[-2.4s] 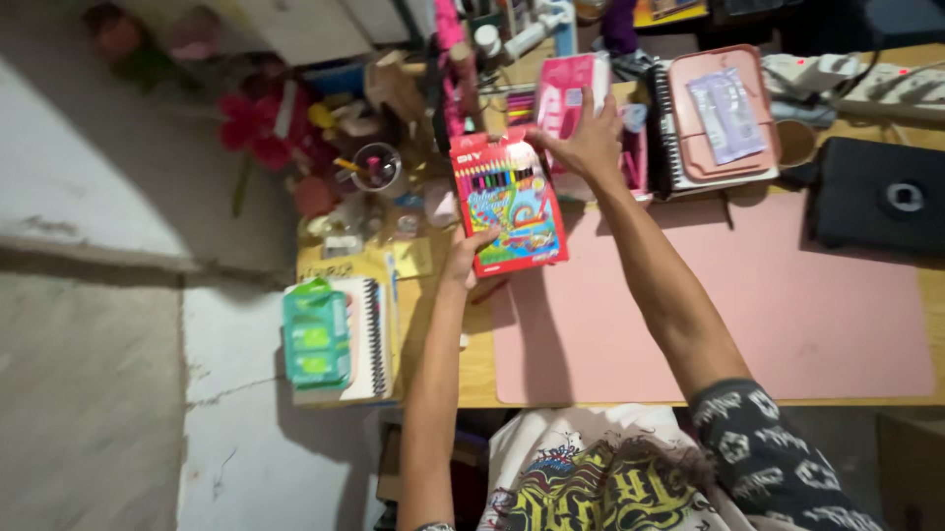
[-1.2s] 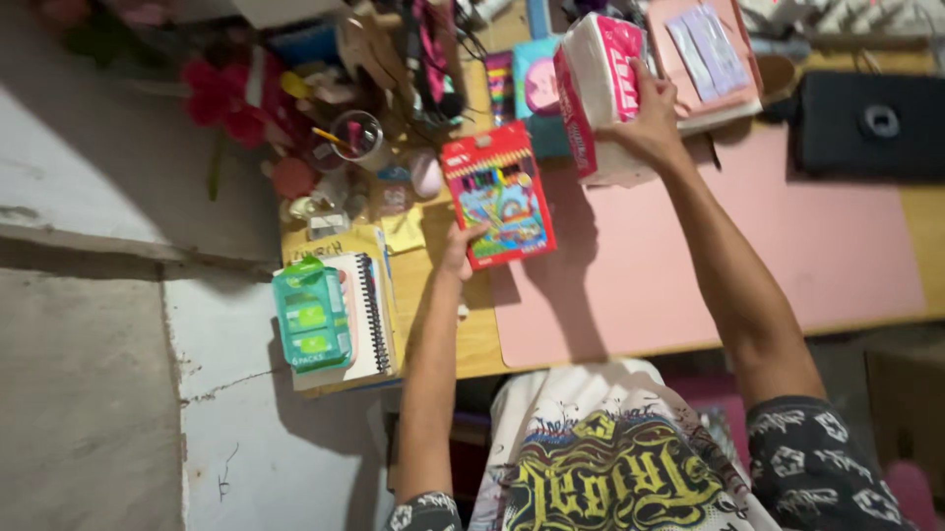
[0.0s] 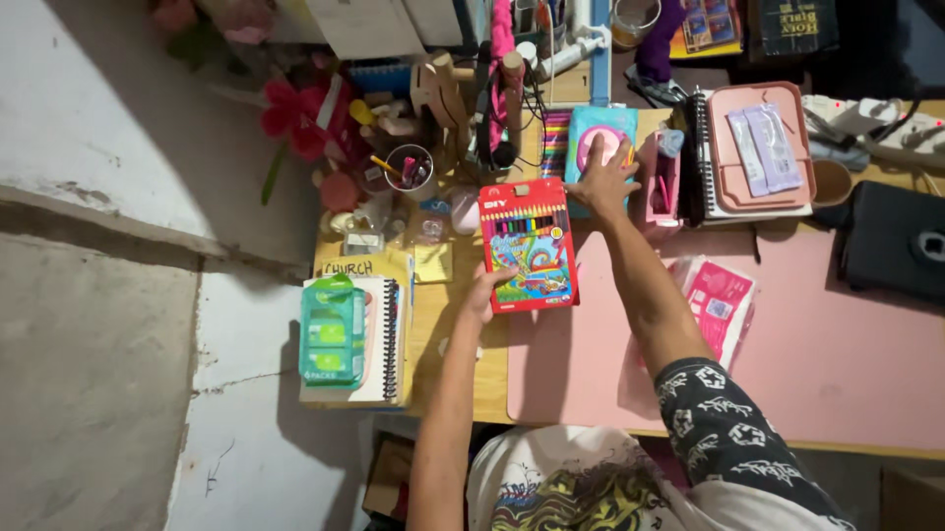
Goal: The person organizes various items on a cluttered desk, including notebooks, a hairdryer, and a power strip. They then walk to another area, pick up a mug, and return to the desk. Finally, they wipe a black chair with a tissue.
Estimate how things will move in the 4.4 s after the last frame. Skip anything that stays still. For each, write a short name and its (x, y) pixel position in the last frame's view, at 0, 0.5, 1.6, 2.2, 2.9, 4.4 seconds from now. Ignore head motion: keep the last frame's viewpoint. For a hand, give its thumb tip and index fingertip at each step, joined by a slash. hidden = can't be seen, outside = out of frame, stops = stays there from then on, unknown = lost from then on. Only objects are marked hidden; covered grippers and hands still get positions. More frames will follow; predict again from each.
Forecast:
red colored pencil box: (527, 246) (566, 239) (557, 132) (551, 143) stops
blue wet wipes pack: (601, 149) (626, 117) (599, 131) (593, 196) stops
bunch of loose colored pencils: hidden (493, 279) (493, 279) (506, 289) (519, 292) (537, 235)
left hand: (514, 269)/(511, 255) (547, 261)/(549, 248) (574, 202)/(563, 178) (489, 291)/(483, 273) (503, 307)/(510, 289) (548, 236)/(535, 218)
right hand: (559, 188)/(601, 136) (621, 137)/(650, 93) (591, 169)/(618, 119) (539, 236)/(545, 209) (539, 292)/(532, 285) (567, 231)/(537, 222)

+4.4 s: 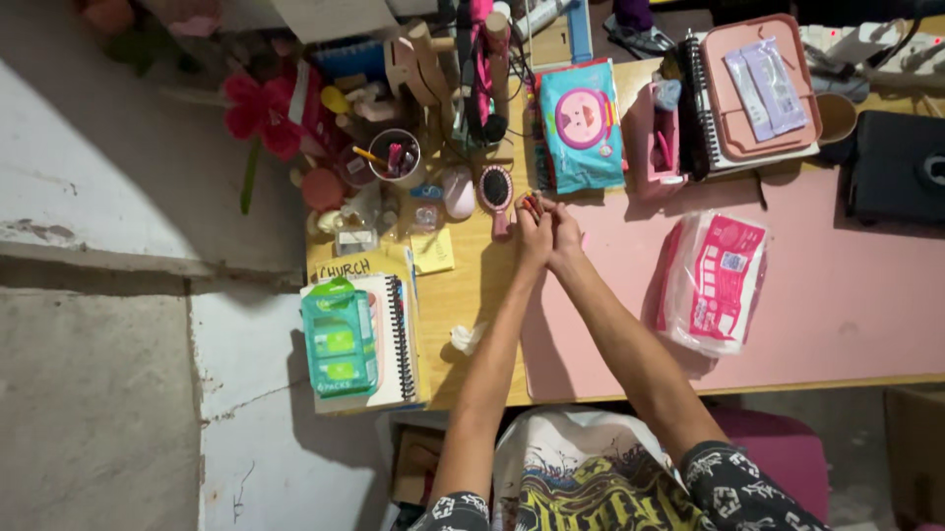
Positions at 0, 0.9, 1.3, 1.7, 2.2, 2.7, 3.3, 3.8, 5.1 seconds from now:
pink and white tissue pack: (712, 282) (712, 282) (711, 278) (700, 267) (594, 91) (590, 99) stops
bunch of loose colored pencils: (534, 208) (515, 143) (531, 166) (531, 166) (531, 166) (531, 166) (531, 166) (531, 166) hidden
small pink eraser: (582, 236) (582, 236) (582, 236) (582, 236) (582, 236) (603, 241) (627, 247) (659, 160) hidden
left hand: (547, 207)/(531, 191) (531, 172)/(511, 136) (655, 268)/(644, 242) (689, 294)/(672, 249) (603, 141)/(563, 87) (513, 238)/(512, 231) (604, 271)/(602, 252) (631, 217)/(629, 201) (707, 146)/(702, 108)
right hand: (564, 199)/(533, 194) (638, 216)/(626, 206) (730, 263)/(777, 255) (703, 286)/(739, 264) (613, 104)/(628, 83) (579, 250)/(567, 234) (630, 252)/(630, 247) (673, 160)/(672, 152) (757, 123)/(778, 93)

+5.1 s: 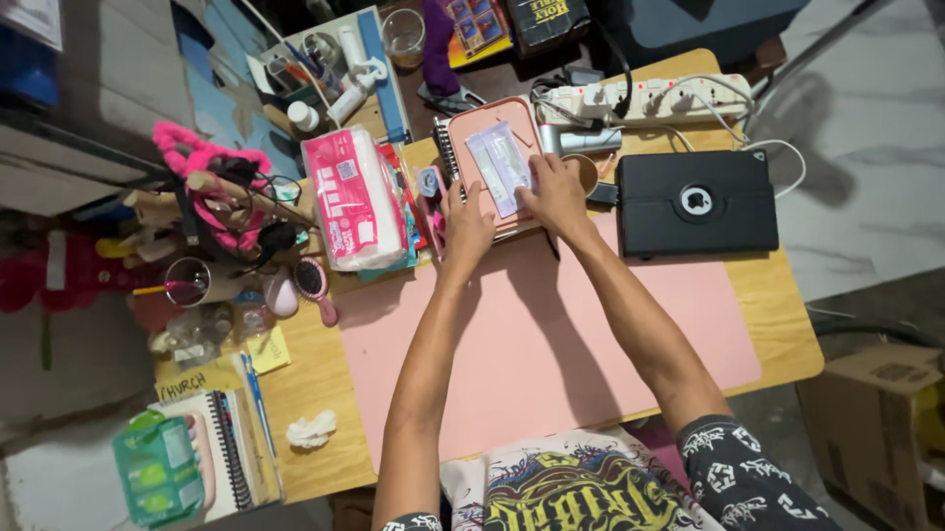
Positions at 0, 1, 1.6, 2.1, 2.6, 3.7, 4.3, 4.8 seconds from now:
small black charger: (602, 193) (602, 194) (663, 159) (732, 68) (680, 77) (703, 51) stops
black tablet in case: (695, 202) (695, 202) (695, 202) (695, 202) (681, 224) (690, 210) stops
brown cup: (585, 174) (585, 174) (585, 174) (585, 174) (585, 174) (579, 178) (602, 172) (575, 155)
silver hairdryer: (579, 140) (579, 140) (579, 140) (579, 140) (579, 140) (547, 155) (623, 127) (702, 130)
left hand: (492, 215)/(478, 182) (576, 280)/(580, 266) (659, 186)/(659, 170) (692, 157)/(692, 150) (715, 164)/(698, 138) (578, 196)/(586, 162) (606, 204)/(603, 146) (583, 179)/(582, 137)
right hand: (521, 191)/(532, 162) (607, 217)/(610, 195) (643, 176)/(652, 157) (717, 82)/(739, 49) (681, 82)/(680, 66) (576, 169)/(563, 139) (619, 158)/(617, 129) (690, 166)/(696, 137)

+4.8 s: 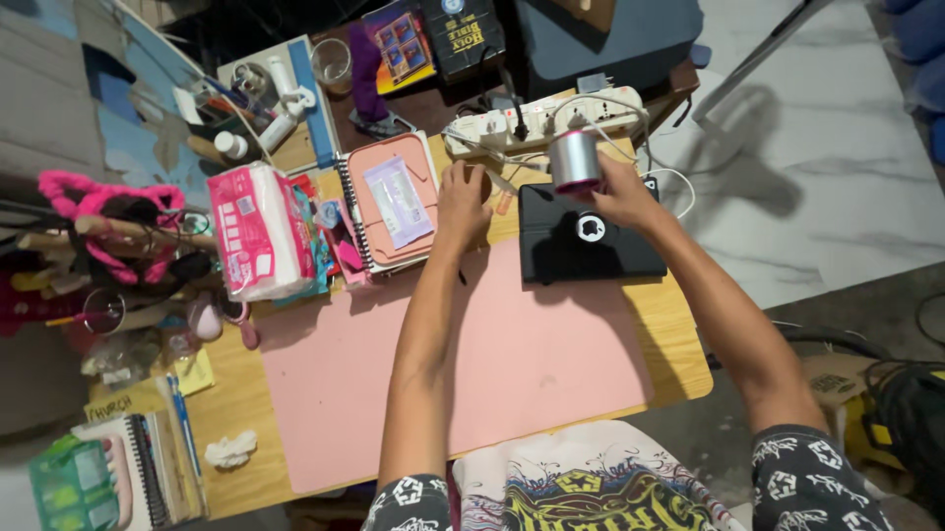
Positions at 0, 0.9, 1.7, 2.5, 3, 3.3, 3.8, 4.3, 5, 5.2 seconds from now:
silver hairdryer: (577, 162) (566, 204) (592, 209) stops
left hand: (485, 205)/(480, 165) (522, 202)/(506, 164) (639, 372)/(659, 336) (874, 387)/(881, 350) outside outside outside outside outside outside
right hand: (570, 195)/(577, 168) (588, 222)/(586, 188) (767, 436)/(795, 420) (915, 422)/(930, 409) outside outside outside outside outside outside

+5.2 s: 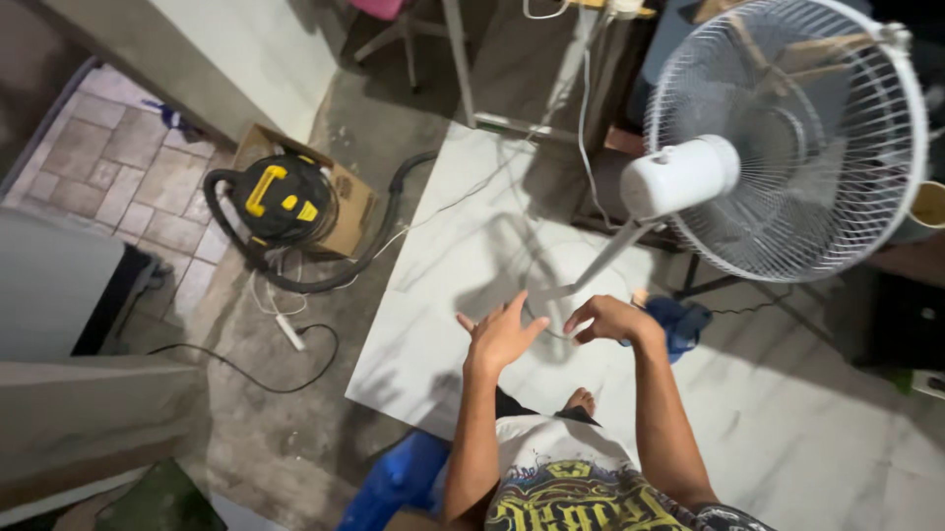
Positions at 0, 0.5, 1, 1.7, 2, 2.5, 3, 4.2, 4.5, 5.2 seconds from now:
left hand: (547, 319)/(519, 288) (503, 289)/(485, 254) (753, 462)/(786, 437) outside outside outside outside outside outside (918, 413)/(904, 390)
right hand: (579, 343)/(569, 329) (520, 304)/(519, 284) (810, 481)/(833, 479) outside outside outside outside outside outside outside

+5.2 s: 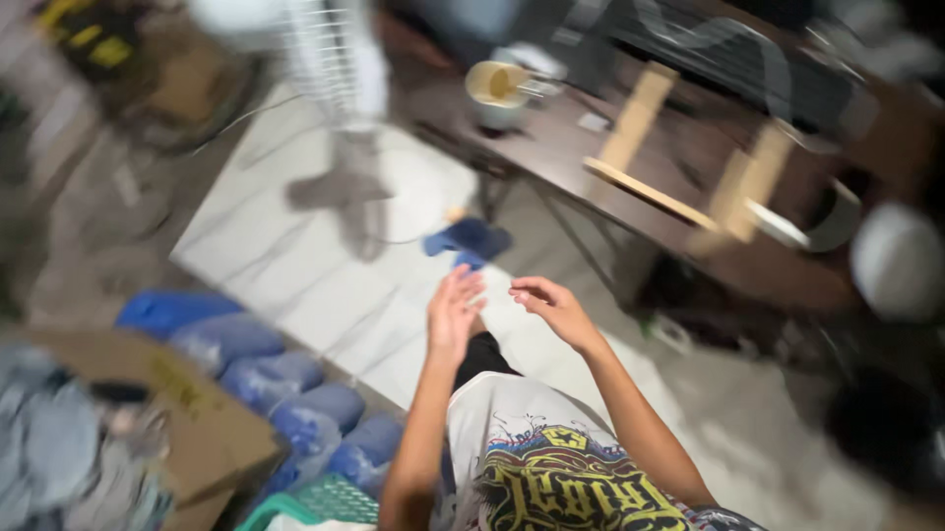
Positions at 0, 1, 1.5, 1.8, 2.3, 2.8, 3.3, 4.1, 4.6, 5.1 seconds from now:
light blue mug with spoon: (498, 91) (498, 91) (498, 91) (498, 91) (498, 91) (498, 91) (498, 97) (500, 137) (611, 310) (690, 514)
left hand: (448, 279)/(465, 267) (540, 198)/(558, 194) (776, 439)/(782, 454) (788, 488)/(792, 499) (803, 413)/(810, 423) (573, 252)/(587, 241) (473, 115)/(470, 104) (500, 127)/(510, 117) (625, 299)/(644, 301) (712, 511)/(719, 523)
right hand: (524, 293)/(517, 281) (642, 274)/(652, 256) (795, 504)/(809, 498) outside (825, 480)/(817, 462) (643, 278)/(631, 277) (518, 153)/(537, 137) (471, 153)/(530, 128) (566, 308)/(651, 314) (642, 484)/outside

